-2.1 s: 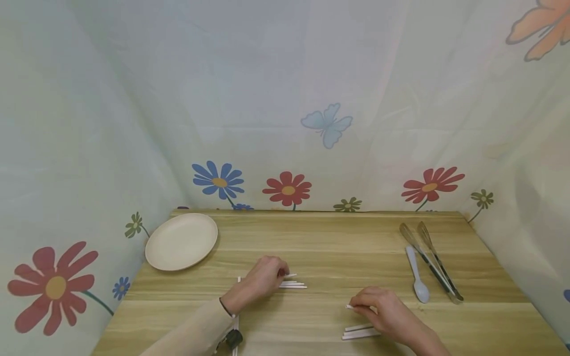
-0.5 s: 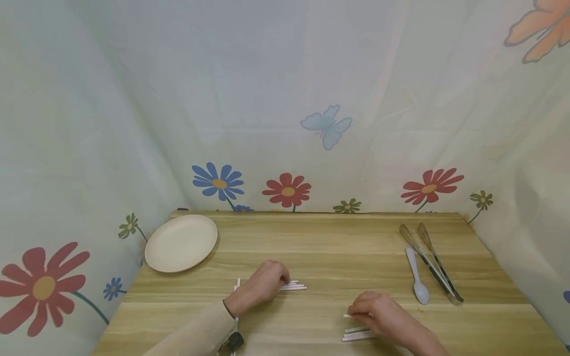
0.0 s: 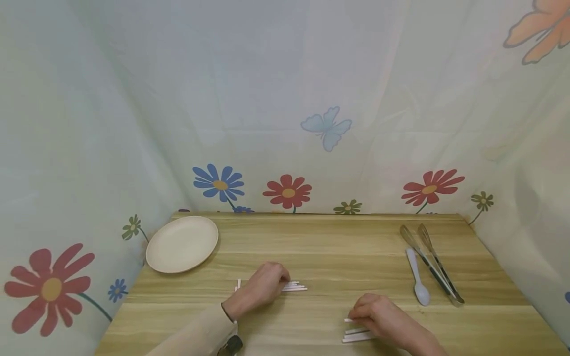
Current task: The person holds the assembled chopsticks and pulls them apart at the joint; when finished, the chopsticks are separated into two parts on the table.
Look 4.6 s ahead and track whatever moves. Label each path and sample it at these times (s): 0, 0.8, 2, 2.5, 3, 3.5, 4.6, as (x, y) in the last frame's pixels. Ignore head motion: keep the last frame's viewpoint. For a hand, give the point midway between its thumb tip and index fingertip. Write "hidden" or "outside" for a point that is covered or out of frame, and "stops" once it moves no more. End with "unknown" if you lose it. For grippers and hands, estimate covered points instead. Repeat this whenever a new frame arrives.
left hand: (283, 279) (274, 287) (251, 308) (243, 315) (241, 322) (238, 324) (232, 326)

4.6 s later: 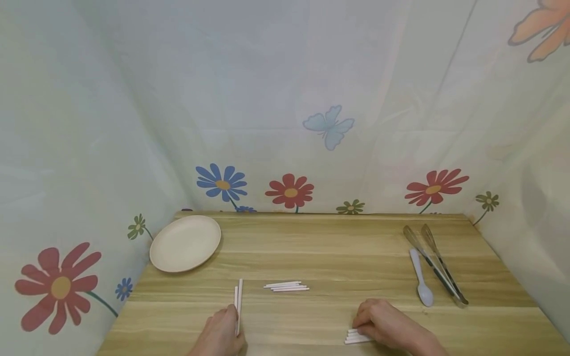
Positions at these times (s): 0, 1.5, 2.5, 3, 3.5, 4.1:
white chopstick lower half: (238, 334) (231, 333) (236, 321) (243, 314) (254, 307) (264, 300)
white chopstick upper half: (240, 296) (242, 297) (250, 291) (263, 287) (279, 286) (292, 283)
left hand: (234, 325) (227, 329) (237, 314) (247, 306) (259, 301) (269, 294)
right hand: (346, 327) (347, 326) (345, 314) (339, 304) (334, 295) (327, 288)

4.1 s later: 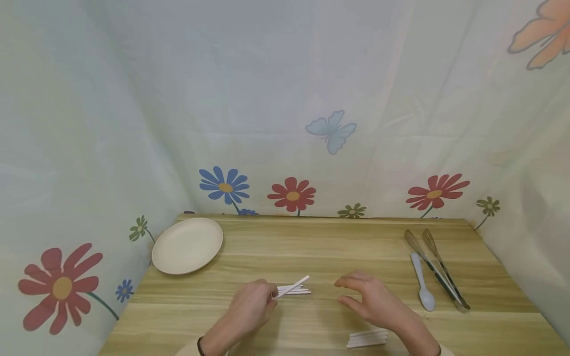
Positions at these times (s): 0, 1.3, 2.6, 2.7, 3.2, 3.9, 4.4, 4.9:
white chopstick lower half: (266, 303) (299, 293) (262, 268) (272, 270) (276, 273) (280, 274) (282, 278) (283, 280)
white chopstick upper half: (294, 286) (332, 292) (369, 273) (356, 278) (358, 283) (358, 290) (361, 294) (363, 298)
left hand: (271, 296) (300, 293) (268, 267) (273, 268) (279, 270) (284, 270) (285, 275) (285, 276)
right hand: (330, 290) (317, 291) (352, 270) (347, 273) (345, 281) (346, 288) (348, 292) (350, 297)

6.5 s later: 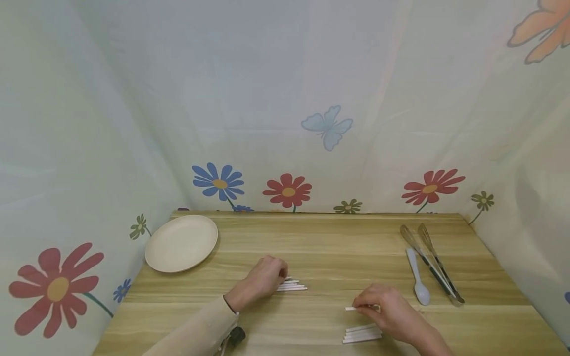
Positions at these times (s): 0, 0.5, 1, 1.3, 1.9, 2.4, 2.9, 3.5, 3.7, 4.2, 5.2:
white chopstick upper half: (362, 309) (362, 312) (364, 315) (365, 318) (365, 317) (365, 319) stops
left hand: (278, 275) (279, 276) (279, 276) (279, 277) (276, 277) (267, 282) (254, 292) (240, 302) (238, 305) (235, 313) (230, 318)
right hand: (347, 306) (348, 310) (349, 313) (350, 316) (350, 315) (350, 316) (350, 318) stops

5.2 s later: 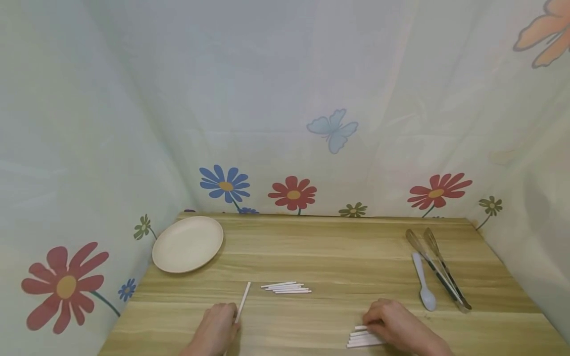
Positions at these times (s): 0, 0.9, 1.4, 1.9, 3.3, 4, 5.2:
white chopstick lower half: (231, 337) (231, 337) (227, 329) (232, 320) (259, 301) (278, 292) (296, 289)
white chopstick upper half: (244, 299) (244, 298) (242, 292) (249, 287) (287, 282) (308, 285) (330, 289)
left hand: (234, 319) (235, 319) (231, 312) (236, 305) (264, 292) (281, 289) (300, 286)
right hand: (357, 324) (356, 326) (356, 326) (354, 317) (334, 288) (326, 285) (315, 289)

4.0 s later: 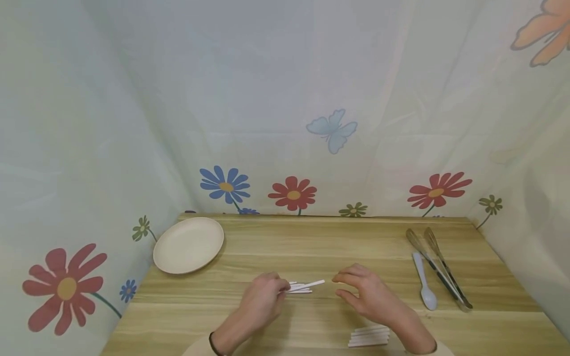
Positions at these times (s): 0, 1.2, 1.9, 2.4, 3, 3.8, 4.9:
white chopstick lower half: (279, 292) (297, 289) (300, 292) (263, 275) (274, 275) (278, 274) (279, 276)
white chopstick upper half: (309, 285) (330, 289) (334, 292) (373, 279) (365, 289) (369, 297) (374, 309)
left hand: (282, 289) (301, 286) (304, 289) (268, 272) (278, 271) (283, 269) (283, 272)
right hand: (327, 284) (315, 289) (318, 289) (359, 278) (353, 287) (355, 293) (359, 306)

